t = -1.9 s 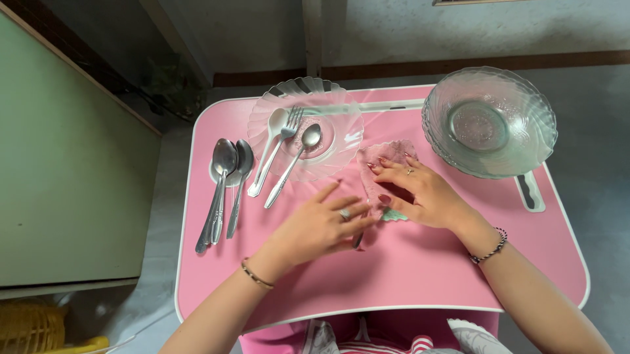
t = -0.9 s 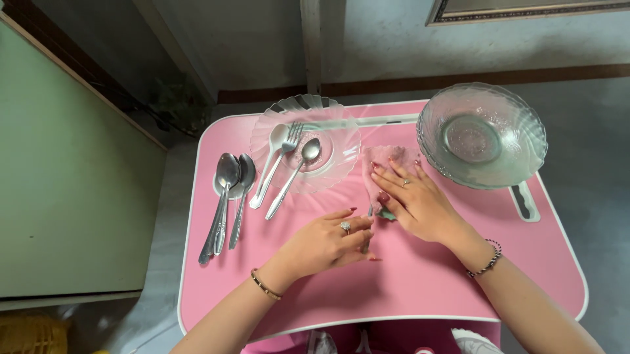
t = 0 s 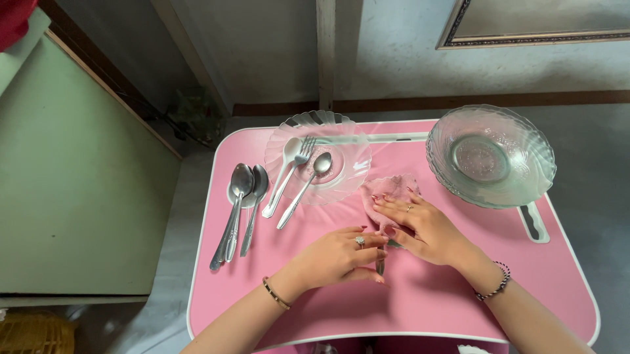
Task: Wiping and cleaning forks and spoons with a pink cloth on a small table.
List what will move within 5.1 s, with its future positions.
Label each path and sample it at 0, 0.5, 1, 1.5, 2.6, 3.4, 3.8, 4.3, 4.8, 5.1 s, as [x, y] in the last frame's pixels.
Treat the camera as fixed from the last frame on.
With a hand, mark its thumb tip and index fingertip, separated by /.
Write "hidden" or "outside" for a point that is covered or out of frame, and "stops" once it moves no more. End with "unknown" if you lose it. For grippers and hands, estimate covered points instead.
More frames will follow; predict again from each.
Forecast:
pink cloth: [391, 206] [393, 195] [397, 192] [388, 206] [392, 203] [396, 197] [395, 198] [390, 207] [398, 197] [393, 201]
small metal spoon: [383, 239] [382, 232] [380, 227] [384, 238] [378, 235] [373, 224] [377, 232] [377, 233] [379, 226] [379, 235]
left hand: [386, 282]/[384, 257] [383, 282]/[380, 256] [381, 280]/[380, 256] [387, 285]/[380, 260] [382, 279]/[373, 263] [377, 271]/[374, 249] [381, 278]/[383, 246] [378, 275]/[374, 254] [382, 276]/[378, 253] [384, 289]/[384, 248]
right hand: [386, 233]/[375, 211] [385, 222]/[372, 190] [381, 229]/[375, 189] [387, 229]/[372, 208] [386, 232]/[375, 206] [378, 227]/[370, 190] [386, 219]/[374, 191] [394, 225]/[375, 209] [389, 216]/[377, 192] [387, 222]/[376, 200]

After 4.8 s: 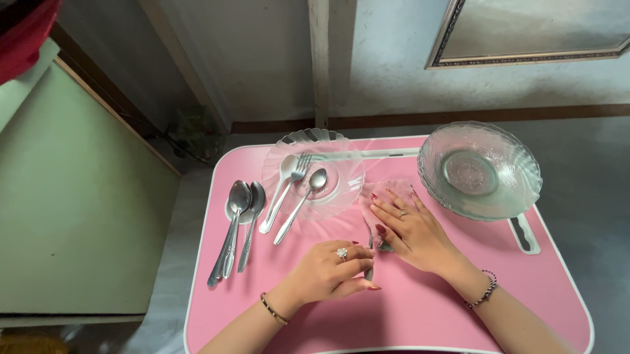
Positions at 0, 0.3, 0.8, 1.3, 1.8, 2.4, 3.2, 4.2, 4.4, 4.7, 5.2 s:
pink cloth: [390, 210] [386, 214] [379, 222] [385, 215] [393, 209] [383, 230] [377, 247] [386, 215] [390, 214] [386, 218] [384, 215]
small metal spoon: [371, 239] [371, 248] [369, 251] [368, 244] [372, 244] [372, 232] [378, 224] [373, 246] [374, 247] [374, 253] [369, 254]
left hand: [374, 288]/[370, 266] [376, 301]/[376, 260] [374, 297]/[373, 257] [375, 292]/[368, 257] [374, 294]/[372, 259] [372, 280]/[374, 245] [361, 277]/[379, 262] [380, 284]/[364, 274] [387, 294]/[370, 284] [383, 304]/[398, 276] [369, 308]/[396, 273]
right hand: [382, 229]/[370, 205] [380, 235]/[370, 213] [379, 242]/[366, 221] [380, 235]/[368, 212] [382, 230]/[375, 205] [377, 249]/[369, 230] [399, 242]/[365, 248] [376, 238]/[363, 201] [382, 233]/[369, 203] [377, 240]/[364, 209] [377, 243]/[365, 210]

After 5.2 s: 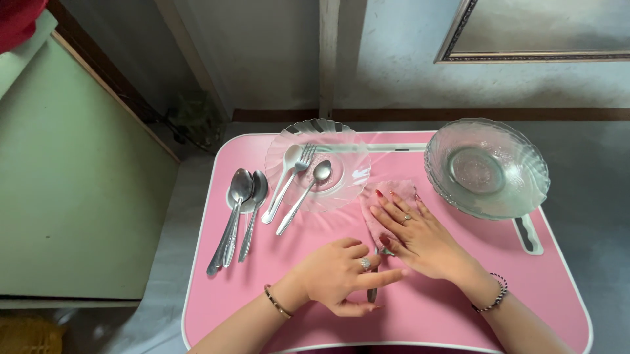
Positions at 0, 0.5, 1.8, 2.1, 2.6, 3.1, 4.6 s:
pink cloth: [391, 212] [389, 216] [390, 220] [402, 211] [404, 206] [395, 215] [373, 251]
small metal spoon: [376, 253] hidden [376, 245] [374, 235] [376, 234] [373, 239] [378, 237]
left hand: [375, 307]/[404, 273] [375, 285]/[400, 260] [377, 278]/[389, 253] [373, 258]/[367, 247] [372, 260]/[370, 251] [373, 259]/[378, 249] [364, 277]/[365, 267]
right hand: [382, 241]/[371, 207] [382, 251]/[367, 212] [386, 254]/[375, 216] [381, 249]/[385, 205] [384, 235]/[391, 195] [383, 251]/[381, 210] [394, 322]/[355, 249]

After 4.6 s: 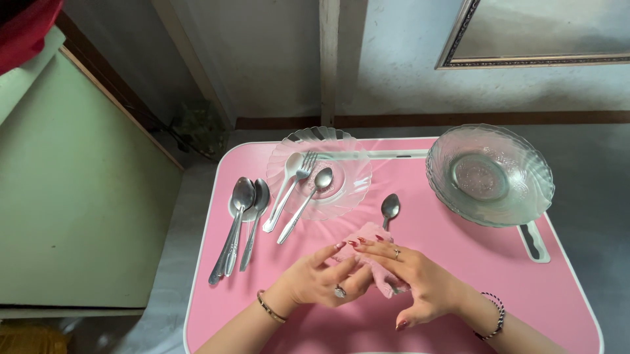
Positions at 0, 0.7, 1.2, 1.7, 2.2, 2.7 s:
pink cloth: [375, 257] [392, 220] [405, 210] [397, 203] stops
small metal spoon: [381, 242] [387, 261] [388, 257] [384, 246] stops
left hand: [367, 282]/[368, 272] [393, 306]/[375, 292] [392, 292]/[369, 283] [388, 293]/[384, 259] [402, 299]/[391, 270] [395, 283]/[387, 266]
right hand: [397, 328]/[358, 255] [388, 255]/[383, 211] [398, 250]/[398, 208] [387, 255]/[383, 210] [396, 252]/[383, 216] [393, 249]/[382, 214]

